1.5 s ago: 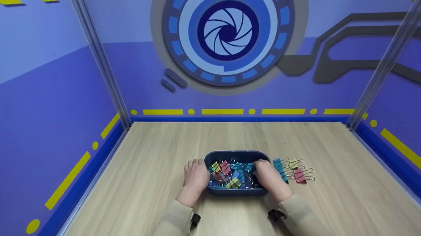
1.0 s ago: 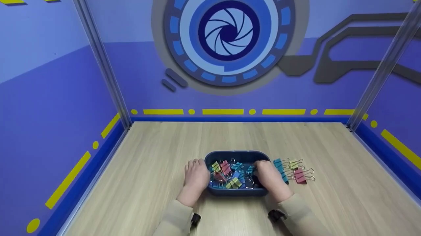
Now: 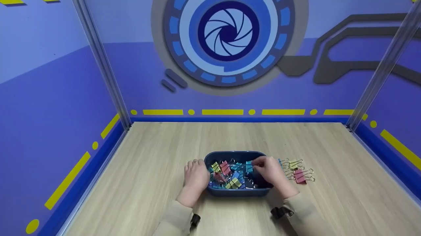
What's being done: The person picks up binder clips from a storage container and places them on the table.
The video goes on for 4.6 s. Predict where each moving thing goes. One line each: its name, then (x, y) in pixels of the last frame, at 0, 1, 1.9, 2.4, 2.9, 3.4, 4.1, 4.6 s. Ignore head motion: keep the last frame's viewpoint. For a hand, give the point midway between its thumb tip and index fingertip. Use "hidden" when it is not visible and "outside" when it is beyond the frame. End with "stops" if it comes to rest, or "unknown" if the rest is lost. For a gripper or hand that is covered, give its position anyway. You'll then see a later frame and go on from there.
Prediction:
teal binder clip: (249, 167) (274, 156) (317, 160) (311, 167) stops
right hand: (256, 167) (281, 156) (324, 161) (318, 168) (317, 168) (301, 151) (257, 175) (250, 184)

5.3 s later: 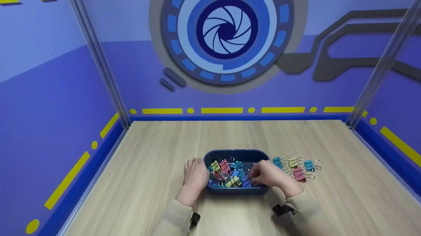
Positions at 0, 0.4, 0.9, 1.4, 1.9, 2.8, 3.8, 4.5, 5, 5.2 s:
blue binder clip: (246, 182) (251, 180) (258, 171) (280, 161) (309, 162) (321, 178) stops
right hand: (253, 182) (259, 179) (265, 171) (287, 161) (317, 163) (328, 178) (327, 166) (283, 155) (257, 166) (252, 168)

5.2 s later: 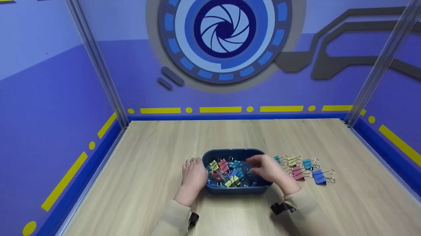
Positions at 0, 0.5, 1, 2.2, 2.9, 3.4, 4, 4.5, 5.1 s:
teal binder clip: (240, 174) (240, 174) (241, 176) (257, 158) (297, 147) (325, 152) (328, 164) (324, 167) (324, 167)
right hand: (251, 168) (247, 174) (247, 175) (265, 158) (304, 148) (332, 152) (336, 164) (335, 164) (330, 155)

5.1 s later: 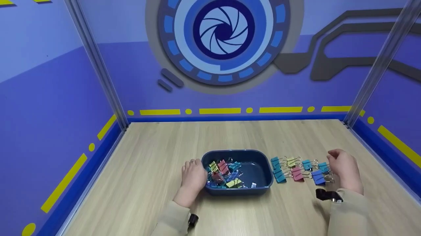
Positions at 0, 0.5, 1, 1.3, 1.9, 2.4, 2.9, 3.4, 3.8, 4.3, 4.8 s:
teal binder clip: (234, 166) (234, 166) (234, 166) (234, 166) (234, 166) (237, 166) (243, 162) (262, 156) (279, 164) (282, 185) (284, 188)
right hand: (329, 156) (276, 154) (248, 165) (242, 167) (241, 170) (245, 165) (250, 163) (270, 156) (286, 165) (289, 183) (292, 187)

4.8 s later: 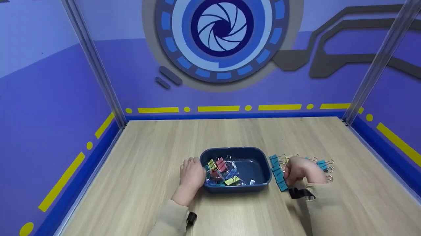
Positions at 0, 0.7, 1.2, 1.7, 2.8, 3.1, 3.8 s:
blue binder clip: (231, 174) (231, 174) (231, 174) (233, 174) (244, 160) (254, 156) (291, 171)
right hand: (290, 184) (267, 163) (239, 174) (240, 172) (254, 160) (264, 155) (300, 169)

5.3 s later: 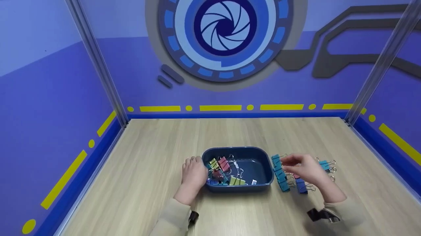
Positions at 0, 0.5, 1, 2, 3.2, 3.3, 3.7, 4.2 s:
yellow binder clip: (237, 182) (237, 182) (237, 182) (238, 181) (256, 166) (263, 165) (295, 169) (322, 182)
right hand: (283, 167) (252, 169) (241, 173) (243, 177) (266, 161) (272, 161) (304, 165) (331, 180)

